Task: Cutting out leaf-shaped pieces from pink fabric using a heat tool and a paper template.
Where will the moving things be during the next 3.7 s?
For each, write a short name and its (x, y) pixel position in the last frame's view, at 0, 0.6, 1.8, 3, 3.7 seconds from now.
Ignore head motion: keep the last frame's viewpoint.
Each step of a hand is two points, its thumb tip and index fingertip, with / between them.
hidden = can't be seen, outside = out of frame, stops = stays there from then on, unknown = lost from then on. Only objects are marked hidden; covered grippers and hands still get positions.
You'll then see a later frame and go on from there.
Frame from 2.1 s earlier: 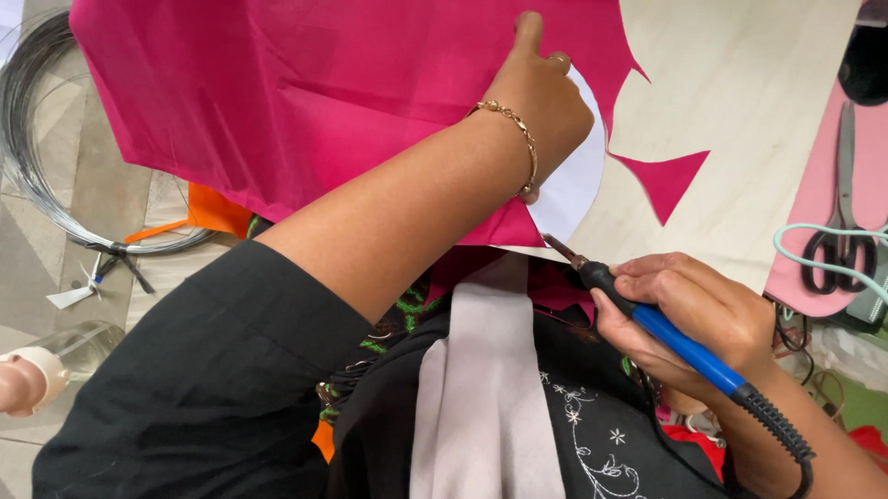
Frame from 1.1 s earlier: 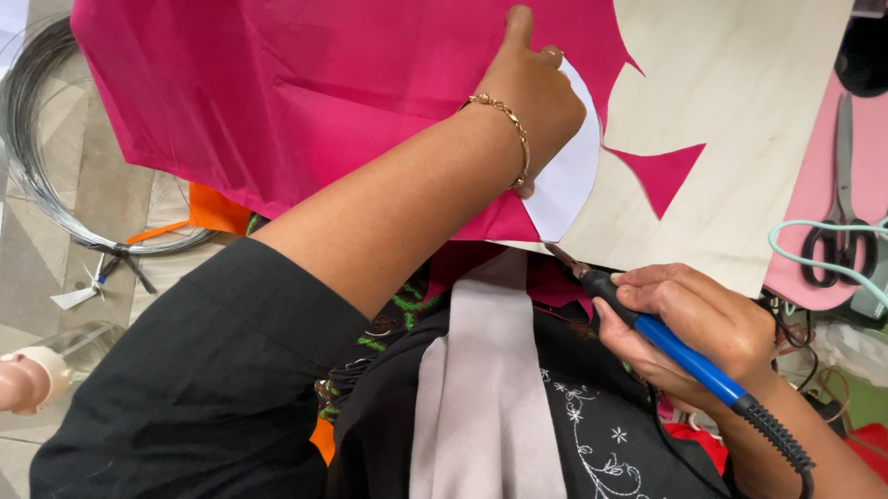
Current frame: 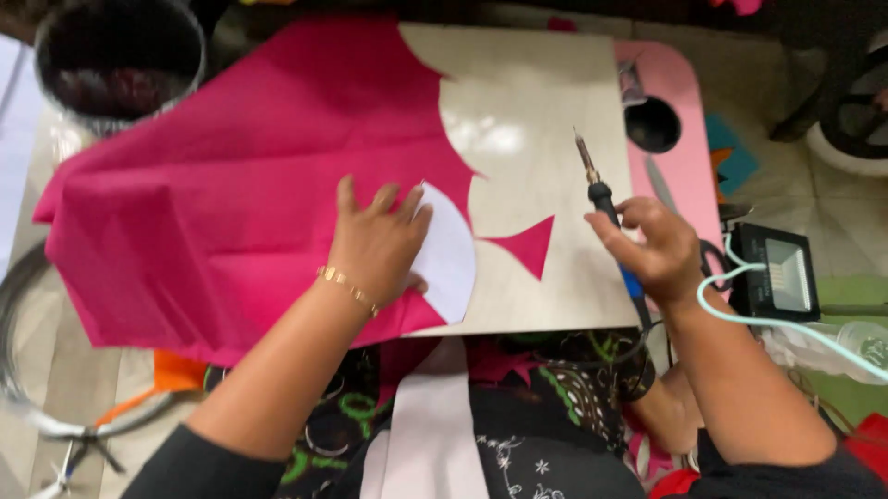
blue and black soldering iron: (615, 236) (650, 122) (627, 125) stops
white leaf-shaped paper template: (444, 254) (444, 254) (438, 256) (442, 266) (561, 132)
leaf-shaped pink fabric piece: hidden hidden (420, 252) (456, 238) (465, 275)
left hand: (418, 288)/(427, 210) (418, 284)/(399, 202) (389, 271)/(379, 219) (398, 224)/(394, 181) (396, 228)/(393, 183)
right hand: (604, 213)/(599, 219) (664, 109)/(632, 104) (442, 355)/(431, 305) (446, 339)/(458, 325) (579, 150)/(588, 147)

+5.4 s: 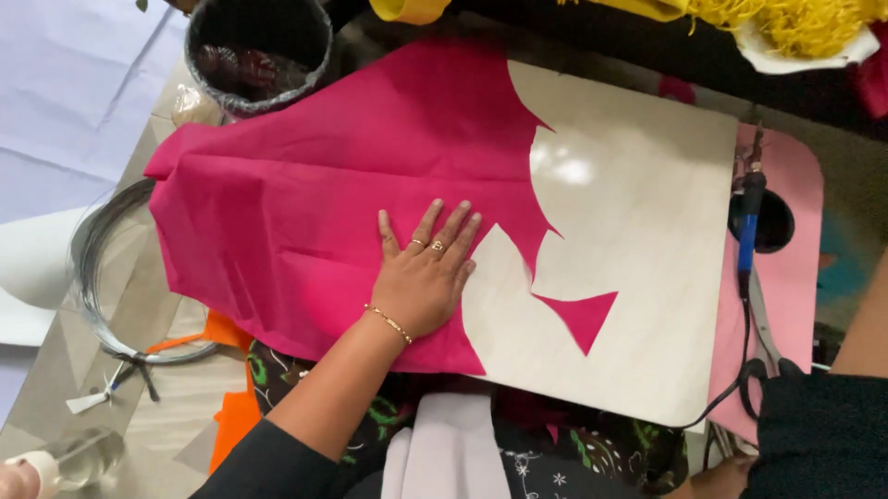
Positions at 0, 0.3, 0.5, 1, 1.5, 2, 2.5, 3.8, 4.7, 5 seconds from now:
white leaf-shaped paper template: hidden hidden (663, 146) (524, 234) (524, 247) stops
large pink fabric sheet: (354, 208) (365, 224) (364, 232) (357, 223) stops
left hand: (472, 262)/(480, 217) (491, 321)/(498, 274) (492, 349)/(497, 299) (515, 255)/(510, 206) (511, 255)/(507, 203) (516, 257)/(517, 207) (509, 255)/(516, 206) (512, 275)/(516, 204) (518, 298)/(515, 221) (521, 297)/(520, 209)

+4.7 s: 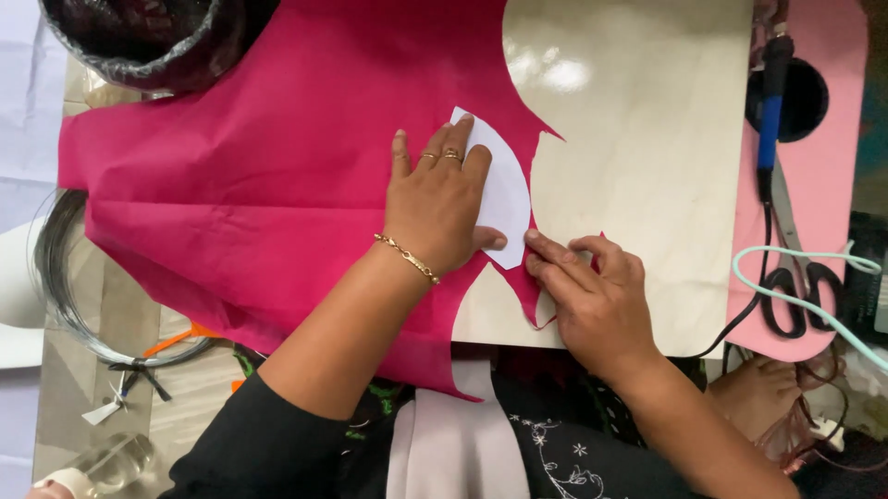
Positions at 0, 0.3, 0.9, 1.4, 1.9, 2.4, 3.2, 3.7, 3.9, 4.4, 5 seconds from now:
blue and black soldering iron: (771, 108) (771, 108) (771, 76) (827, 79) (774, 156) (634, 111) (587, 106) (579, 106) (583, 109) (599, 119) (613, 136)
left hand: (497, 247)/(479, 157) (498, 247)/(481, 143) (499, 241)/(479, 138) (500, 242)/(481, 138) (502, 240)/(464, 125) (502, 243)/(464, 132) (501, 243)/(462, 133) (501, 242)/(462, 133) (500, 242)/(461, 133) (500, 241)/(468, 130) (499, 244)/(469, 133)
right hand: (540, 270)/(531, 269) (542, 270)/(535, 254) (765, 94)/(802, 81) (823, 95)/(797, 79) (754, 171)/(744, 123) (559, 104)/(584, 82) (518, 105)/(538, 92) (512, 104)/(531, 94) (516, 107)/(534, 96) (532, 116)/(548, 106) (546, 133)/(565, 119)

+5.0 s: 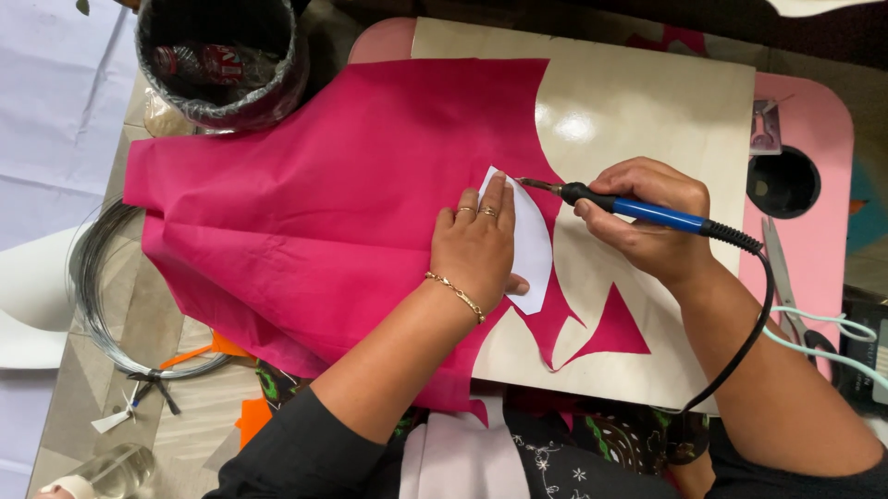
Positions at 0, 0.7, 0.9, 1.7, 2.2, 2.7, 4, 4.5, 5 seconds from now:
blue and black soldering iron: (638, 209) (646, 235) (645, 240) (645, 275) (639, 291) (636, 310) (626, 346) (624, 354) (620, 366)
left hand: (524, 291)/(505, 190) (523, 288)/(510, 191) (523, 288)/(514, 193) (525, 289)/(519, 196) (524, 285)/(525, 201) (525, 287)/(527, 202) (524, 285)/(539, 222) (525, 284)/(541, 234) (527, 289)/(544, 237)
right hand: (579, 200)/(597, 190) (589, 217)/(608, 210) (588, 224)/(607, 215) (591, 246)/(609, 240) (592, 259)/(609, 252) (593, 274)/(607, 269) (586, 306)/(603, 303) (589, 313)/(602, 314) (588, 325)/(602, 327)

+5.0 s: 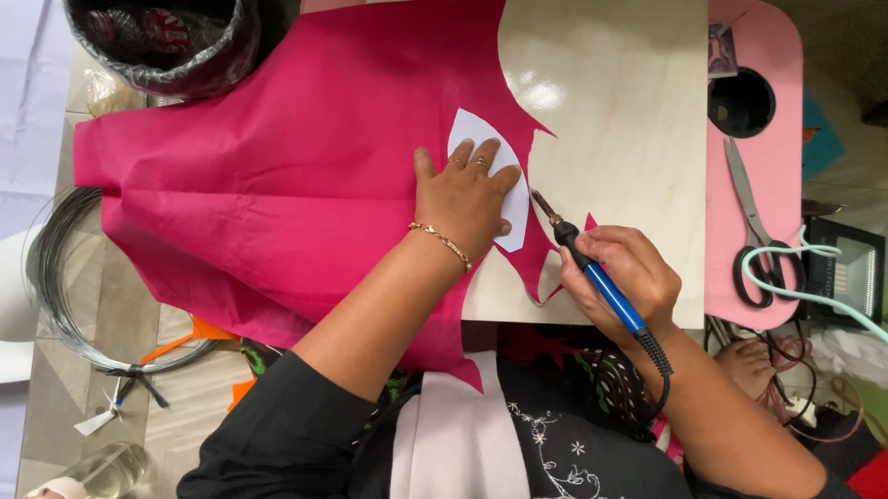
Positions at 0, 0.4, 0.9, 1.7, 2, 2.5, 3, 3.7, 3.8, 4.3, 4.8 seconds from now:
blue and black soldering iron: (599, 281) (598, 291) (594, 299) (585, 313) (582, 318) (575, 333) (573, 347) (571, 362) (571, 365) (649, 322) (656, 238)
right hand: (566, 246)/(580, 246) (564, 252)/(577, 255) (562, 261)/(575, 263) (554, 279)/(569, 280) (552, 282)/(568, 284) (548, 295)/(562, 298) (545, 309)/(559, 312) (545, 322)/(559, 327) (544, 324)/(560, 329) (592, 296)/(608, 297) (607, 248)/(620, 239)

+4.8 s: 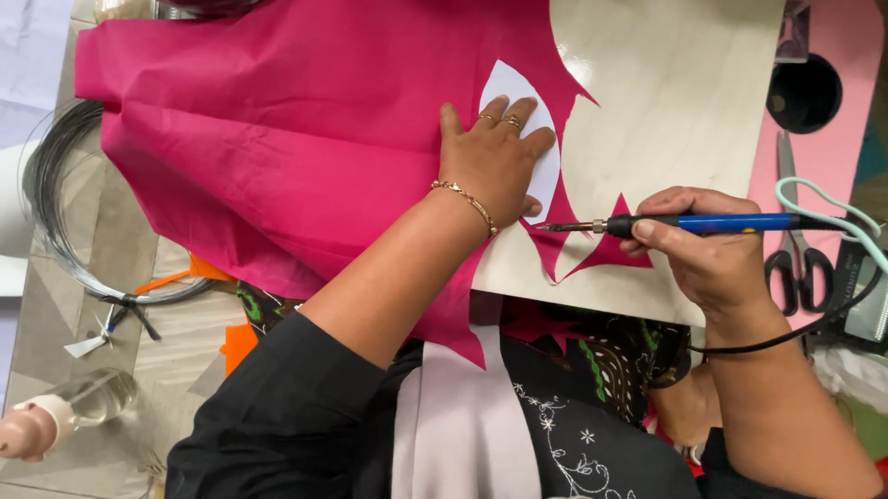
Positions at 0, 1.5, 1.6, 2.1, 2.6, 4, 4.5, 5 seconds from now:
blue and black soldering iron: (694, 225) (698, 206) (698, 206) (707, 202) (719, 207) (695, 97) (626, 60) (712, 97)
left hand: (535, 208)/(541, 143) (534, 209)/(542, 143) (533, 209)/(542, 143) (533, 210)/(543, 144) (533, 211)/(543, 143) (530, 209)/(543, 140) (531, 211)/(544, 138) (538, 185)/(541, 143)
right hand: (638, 230)/(653, 222) (637, 215)/(644, 204) (639, 215)/(646, 203) (647, 212)/(654, 201) (657, 214)/(669, 203) (619, 99)/(706, 50) (560, 73)/(639, 8) (660, 49)/(689, 38)

